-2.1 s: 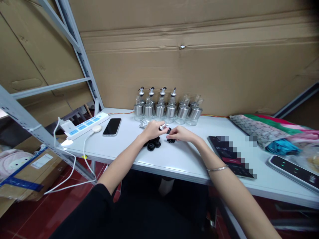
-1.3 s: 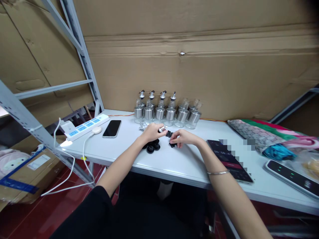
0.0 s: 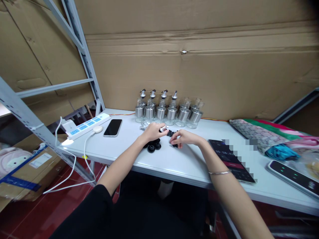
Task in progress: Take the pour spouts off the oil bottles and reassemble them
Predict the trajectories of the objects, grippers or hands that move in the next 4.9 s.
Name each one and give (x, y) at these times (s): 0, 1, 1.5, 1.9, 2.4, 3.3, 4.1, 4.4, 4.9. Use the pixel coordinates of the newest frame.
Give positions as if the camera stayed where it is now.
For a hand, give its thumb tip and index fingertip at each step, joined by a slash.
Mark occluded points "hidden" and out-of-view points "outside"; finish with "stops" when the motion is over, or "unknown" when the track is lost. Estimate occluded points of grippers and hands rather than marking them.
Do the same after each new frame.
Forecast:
silver pour spout: (163, 129) (163, 125) (160, 115) (169, 114) (168, 116) (159, 117) (163, 119) (161, 121) (157, 120)
left hand: (167, 131)/(162, 133) (168, 126)/(163, 130) (164, 113)/(165, 109) (174, 119)/(171, 107) (173, 123)/(171, 116) (164, 123)/(164, 116) (169, 126)/(167, 117) (166, 127)/(165, 120) (163, 127)/(161, 119)
right hand: (170, 145)/(170, 144) (175, 149)/(170, 142) (171, 117)/(163, 122) (173, 110)/(175, 116) (172, 114)/(172, 118) (163, 121)/(165, 120) (171, 115)/(169, 119) (165, 120)/(167, 120) (161, 123)/(163, 121)

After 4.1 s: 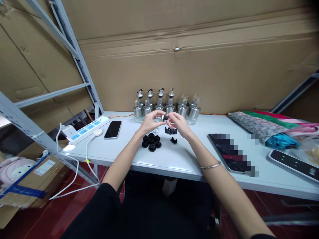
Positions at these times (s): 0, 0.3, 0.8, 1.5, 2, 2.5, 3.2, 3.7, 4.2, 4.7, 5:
silver pour spout: (161, 118) (159, 120) (155, 119) (162, 119) (157, 119) (155, 119) (149, 122) (151, 126) stops
black round spout stopper: (165, 118) (164, 120) (160, 120) (166, 120) (161, 120) (161, 120) (168, 119) (159, 123) (160, 124) (156, 133) (153, 135)
left hand: (168, 124)/(165, 116) (165, 125)/(163, 118) (162, 126)/(159, 118) (168, 124)/(166, 117) (161, 125)/(162, 117) (159, 124)/(159, 118) (153, 125)/(154, 120) (156, 132)/(154, 121) stops
right hand: (168, 113)/(167, 117) (163, 119)/(165, 118) (159, 122)/(162, 120) (167, 116)/(166, 120) (161, 121)/(163, 120) (161, 123)/(160, 121) (165, 119)/(166, 118) (157, 122)/(156, 121) (158, 125)/(157, 124) (152, 135)/(153, 134) (150, 139)/(150, 138)

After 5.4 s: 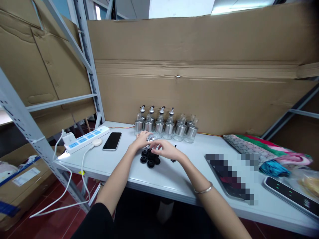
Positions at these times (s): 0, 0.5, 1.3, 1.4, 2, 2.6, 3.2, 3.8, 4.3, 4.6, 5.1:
glass oil bottle with steel sleeve: (170, 121) (170, 121) (171, 121) (172, 120) (195, 125) (183, 132) (193, 144) (180, 130) (170, 128) (171, 125) (171, 123)
silver pour spout: (171, 112) (171, 112) (181, 110) (183, 110) (197, 107) (187, 120) (181, 115) (142, 106) (148, 121) (150, 128) (155, 131)
small black spout cap: hidden hidden hidden hidden hidden (187, 115) (175, 109) (138, 106) hidden hidden hidden
left hand: (153, 142)/(153, 135) (164, 116)/(165, 110) (177, 109)/(174, 108) (179, 104)/(176, 105) (200, 97)/(194, 102) (208, 129)/(191, 126) (199, 115)/(190, 119) (147, 98)/(153, 107) unknown
right hand: (153, 151)/(150, 151) (169, 130)/(168, 130) (181, 128)/(180, 130) (183, 127)/(181, 129) (181, 127)/(198, 118) (170, 141)/(173, 129) (190, 134)/(170, 141) (174, 133)/(174, 128) (168, 128)/(172, 125) (167, 128)/(170, 124) (171, 132)/(172, 128)

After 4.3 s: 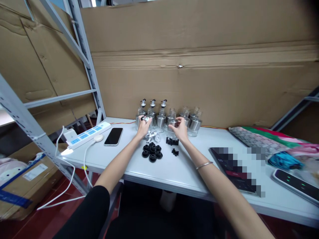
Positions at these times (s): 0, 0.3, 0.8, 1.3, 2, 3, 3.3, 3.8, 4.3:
silver pour spout: (149, 114) (152, 122) (157, 125) (160, 129) (162, 132) (163, 132) (165, 133) stops
right hand: (170, 121)/(175, 118) (170, 122)/(172, 118) (174, 126)/(174, 122) (174, 139)/(175, 138) (172, 138)/(174, 138) (174, 137)/(176, 137) (175, 127)/(175, 129) (167, 133)/(167, 128) (168, 135)/(168, 134)

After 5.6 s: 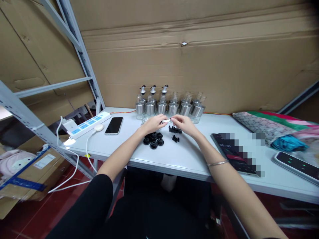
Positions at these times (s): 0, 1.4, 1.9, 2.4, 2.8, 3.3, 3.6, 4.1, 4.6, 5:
small black spout cap: (171, 119) hidden hidden (182, 134) (178, 136) (175, 136) (174, 136) (174, 137) stops
right hand: (170, 119)/(171, 122) (171, 126)/(172, 128) (178, 129)/(179, 131) (179, 136)/(185, 138) (176, 136)/(182, 139) (174, 136)/(174, 136) (174, 138)/(173, 137) (170, 134)/(179, 138) (170, 136)/(175, 138) (170, 140)/(175, 139)

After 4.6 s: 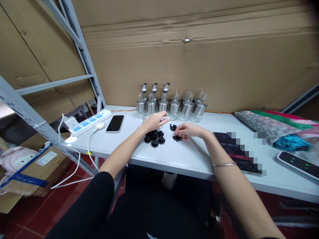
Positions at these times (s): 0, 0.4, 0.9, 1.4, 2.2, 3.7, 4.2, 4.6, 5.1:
silver pour spout: (165, 118) (165, 118) (165, 118) (165, 118) (165, 118) (165, 120) (165, 120) (171, 122) (168, 113)
left hand: (168, 120)/(167, 117) (168, 120)/(167, 118) (168, 120)/(167, 118) (168, 120)/(167, 118) (168, 120)/(167, 118) (168, 121)/(166, 120) (168, 122)/(166, 121) (174, 119)/(172, 120) (167, 109)/(166, 111)
right hand: (172, 135)/(176, 136) (171, 138)/(176, 138) (172, 140)/(176, 138) (175, 142)/(176, 137) (172, 137)/(178, 136) (173, 133)/(179, 135) (181, 135)/(185, 138) (180, 134)/(185, 136) (169, 107)/(168, 117)

